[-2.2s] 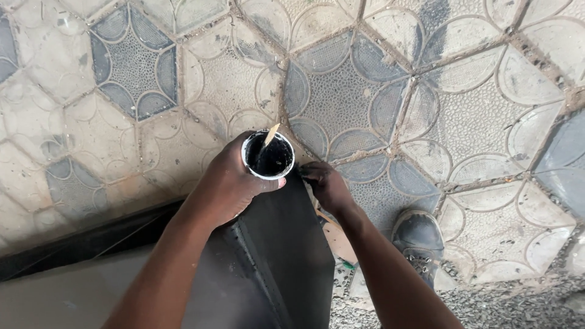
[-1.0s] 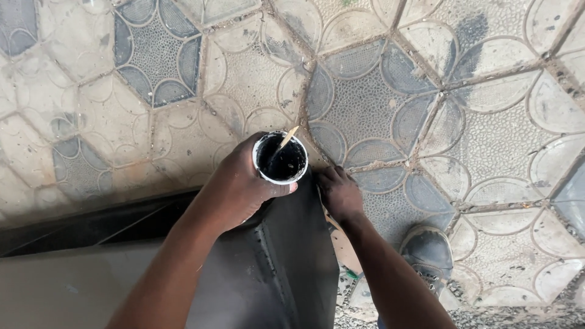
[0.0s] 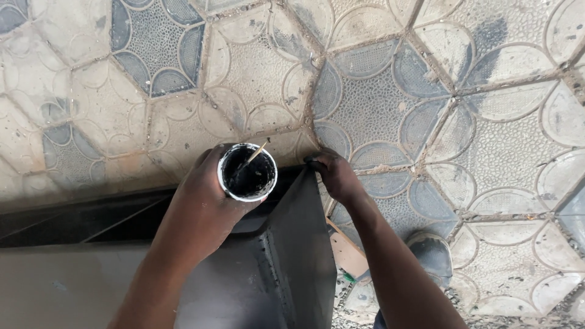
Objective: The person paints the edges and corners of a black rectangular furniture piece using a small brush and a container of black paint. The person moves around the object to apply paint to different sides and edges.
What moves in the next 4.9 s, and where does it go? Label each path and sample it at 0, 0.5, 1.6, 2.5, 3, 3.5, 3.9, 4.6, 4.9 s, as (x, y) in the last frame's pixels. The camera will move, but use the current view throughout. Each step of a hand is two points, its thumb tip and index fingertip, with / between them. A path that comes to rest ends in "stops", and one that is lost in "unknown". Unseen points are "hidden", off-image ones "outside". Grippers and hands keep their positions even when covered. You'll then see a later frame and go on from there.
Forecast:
white cup of black paint with stir stick: (248, 172) (236, 171) (211, 165) (194, 161) (202, 163) (208, 160) (210, 157) (213, 166) (214, 162)
small black paint applicator: (312, 162) (309, 161) (316, 166) (238, 216) (267, 228) (254, 202) (257, 207) (300, 226) (306, 192)
left hand: (266, 190)/(250, 155) (254, 186)/(231, 153) (235, 173)/(197, 150) (211, 165)/(173, 152) (216, 171)/(179, 157) (223, 171)/(183, 156) (221, 172)/(186, 153) (228, 180)/(192, 160) (228, 177)/(193, 161)
right hand: (309, 163)/(306, 160) (312, 166)/(303, 162) (318, 168)/(313, 166) (248, 213)/(241, 226) (279, 243)/(262, 234) (268, 207)/(263, 212) (260, 213)/(260, 221) (301, 233)/(302, 221) (298, 191)/(307, 187)

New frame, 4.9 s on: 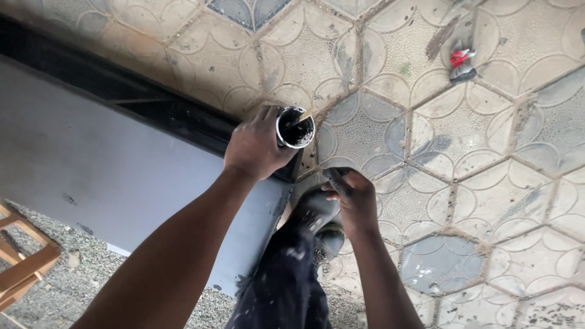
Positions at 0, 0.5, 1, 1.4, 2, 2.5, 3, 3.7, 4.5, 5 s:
white cup of black paint with stir stick: (295, 127) (289, 121) (244, 92) (213, 80) (205, 84) (205, 80) (199, 77) (207, 79) stops
small black paint applicator: (329, 174) (330, 141) (319, 134) (307, 146) (303, 144) hidden hidden (233, 67) (229, 66) (222, 56)
left hand: (298, 141)/(282, 117) (290, 132)/(273, 112) (259, 97)/(236, 98) (222, 97)/(194, 80) (206, 104)/(186, 81) (207, 97)/(189, 82) (205, 93)/(186, 82) (215, 89)/(194, 89) (212, 95)/(197, 91) (206, 94)/(193, 88)
right hand: (327, 171)/(329, 171) (327, 138)/(330, 138) (322, 135)/(321, 135) (306, 145)/(306, 148) (300, 144)/(302, 144) (257, 114)/(251, 113) (254, 110)/(251, 113) (230, 70)/(234, 72) (225, 81)/(224, 79) (224, 66)/(219, 68)

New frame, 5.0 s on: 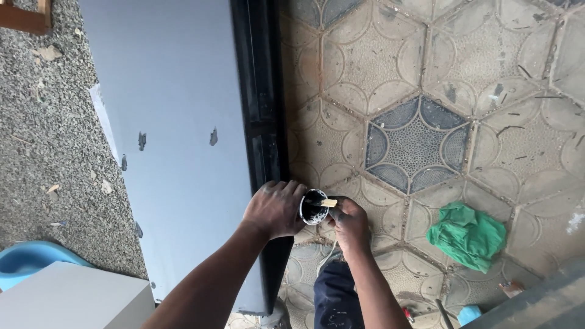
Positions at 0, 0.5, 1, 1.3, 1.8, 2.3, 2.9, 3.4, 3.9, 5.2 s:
white cup of black paint with stir stick: (314, 207) (316, 208) (317, 208) (316, 207) (317, 249) outside outside (119, 312) (180, 254) (192, 232)
small black paint applicator: (335, 202) (334, 198) (337, 197) (338, 204) (351, 259) outside outside (122, 313) hidden hidden
paint-streaked wooden board: hidden hidden hidden hidden hidden (224, 251) (224, 251) (224, 251) (223, 247) (210, 266)
left hand: (302, 219)/(300, 197) (306, 218)/(301, 196) (306, 218)/(304, 195) (305, 218)/(304, 195) (318, 270)/(309, 239) outside outside (185, 316)/(190, 299) (215, 271)/(209, 257) (196, 286)/(193, 283)
right hand: (329, 210)/(325, 200) (325, 209)/(324, 195) (330, 205)/(330, 193) (334, 208)/(333, 200) (348, 261)/(352, 255) outside outside (123, 328)/(130, 317) (182, 263)/(183, 253) (196, 240)/(190, 222)

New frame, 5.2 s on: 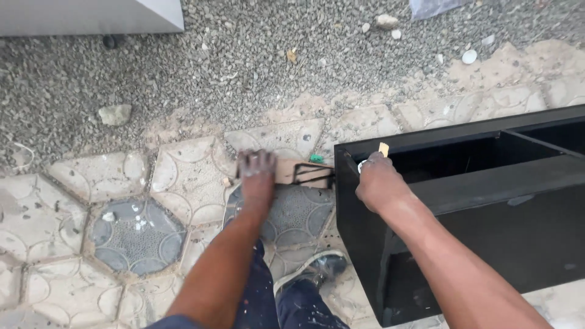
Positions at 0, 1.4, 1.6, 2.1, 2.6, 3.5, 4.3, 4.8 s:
white cup of black paint with stir stick: (365, 166) outside outside outside outside outside outside outside
paint-streaked wooden board: (287, 172) (353, 243) (409, 303) outside outside outside outside outside
left hand: (268, 172)/(271, 165) (326, 317)/(313, 290) unknown
right hand: (368, 185)/(376, 163) outside outside unknown

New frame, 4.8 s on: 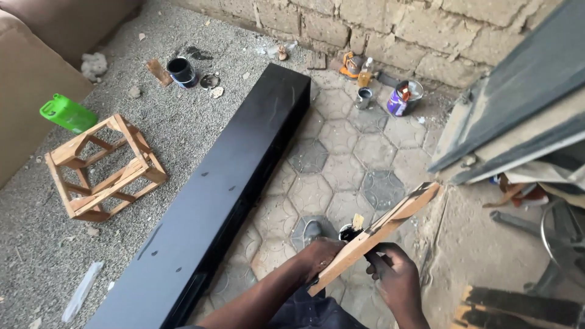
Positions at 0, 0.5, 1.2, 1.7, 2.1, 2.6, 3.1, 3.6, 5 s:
white cup of black paint with stir stick: (350, 234) (377, 151) (374, 52) (357, 33) (329, 14) (303, 15) (307, 42) (305, 67) (306, 89)
small black paint applicator: hidden hidden (409, 42) (388, 8) outside (331, 7) (318, 64) (311, 71) hidden
paint-streaked wooden board: (373, 238) (402, 143) (395, 27) outside outside outside (309, 61) (293, 82) (297, 95)
long black furniture piece: (206, 201) (206, 201) (206, 201) (206, 201) (206, 201) (206, 201) (206, 201) (206, 201) (268, 105)
left hand: (341, 251)/(344, 254) (368, 167)/(368, 172) (377, 59)/(386, 65) (361, 38)/(370, 42) (330, 19)/(335, 20) (306, 17)/(311, 19) (309, 42)/(315, 39) (307, 69)/(312, 66) (294, 81)/(295, 85)
right hand: (370, 252)/(365, 252) (395, 144)/(394, 150) (406, 42)/(406, 46) (378, 14)/(384, 14) outside (327, 10)/(330, 13) (318, 69)/(319, 66) (309, 71)/(312, 73) (308, 91)/(307, 90)

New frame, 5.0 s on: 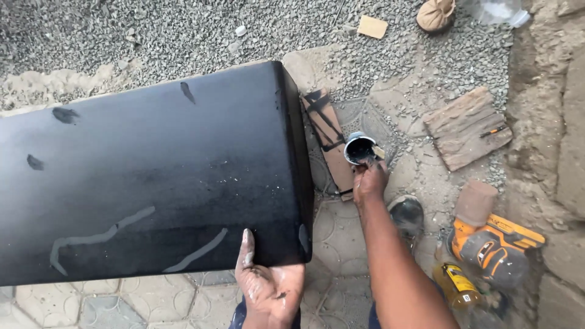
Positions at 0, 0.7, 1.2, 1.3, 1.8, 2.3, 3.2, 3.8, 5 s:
white cup of black paint with stir stick: (360, 150) (322, 137) (345, 152) (346, 163) (356, 214) (332, 182) (357, 196) (341, 254) (330, 256)
small black paint applicator: hidden hidden (363, 158) (368, 165) (376, 204) (376, 198) (377, 188) (359, 189) (310, 186)
paint-streaked wooden board: (330, 143) (315, 173) (317, 188) (317, 188) (317, 188) (315, 189) hidden hidden hidden
long black furniture piece: (151, 178) (144, 181) (169, 183) (175, 183) (175, 183) (183, 172) (172, 177) stops
left hand: (249, 226)/(260, 212) (270, 219)/(276, 218) (310, 228)/(308, 235) (324, 258)/(321, 263) (334, 259)/(315, 245) (309, 261)/(298, 238) (336, 262)/(320, 243) (343, 261)/(349, 259) (327, 262)/(332, 262)
right hand: (357, 161)/(363, 153) (318, 149)/(319, 144) (345, 164)/(344, 163) (355, 172)/(353, 171) (370, 208)/(365, 214) (340, 191)/(346, 185) (364, 193)/(362, 191) (360, 200)/(353, 194) (319, 198)/(309, 192)

